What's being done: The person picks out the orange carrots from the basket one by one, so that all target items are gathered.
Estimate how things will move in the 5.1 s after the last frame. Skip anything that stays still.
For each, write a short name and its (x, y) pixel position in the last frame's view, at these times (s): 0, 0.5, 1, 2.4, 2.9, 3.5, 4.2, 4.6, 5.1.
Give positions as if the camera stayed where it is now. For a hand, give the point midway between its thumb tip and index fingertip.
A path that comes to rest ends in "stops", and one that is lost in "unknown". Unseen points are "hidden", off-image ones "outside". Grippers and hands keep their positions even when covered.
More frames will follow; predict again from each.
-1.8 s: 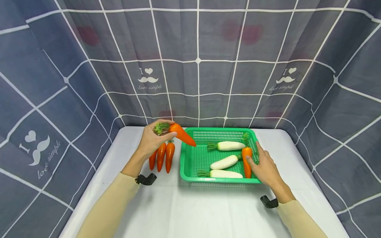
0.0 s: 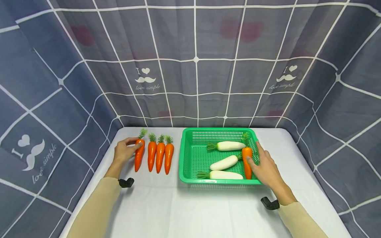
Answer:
left hand: (137, 142) (140, 143) (138, 145) (136, 142) (155, 133) (207, 136) (238, 146) (245, 153) (247, 154)

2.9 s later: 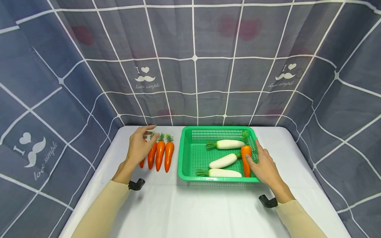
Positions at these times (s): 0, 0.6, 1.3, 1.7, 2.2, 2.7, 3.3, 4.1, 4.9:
orange carrot with green top: (246, 160) (246, 160) (246, 160) (246, 160) (244, 160) (243, 160) (232, 148) (193, 145) (159, 144)
left hand: (155, 131) (206, 134) (237, 144) (243, 151) (246, 152) (246, 151) (232, 138) (195, 131) (158, 130)

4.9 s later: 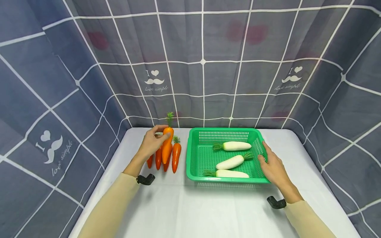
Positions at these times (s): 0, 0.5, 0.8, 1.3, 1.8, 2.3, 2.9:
orange carrot with green top: (167, 144) (149, 148) (142, 149) stops
left hand: (167, 130) (148, 135) (140, 137) (137, 138) (136, 141) stops

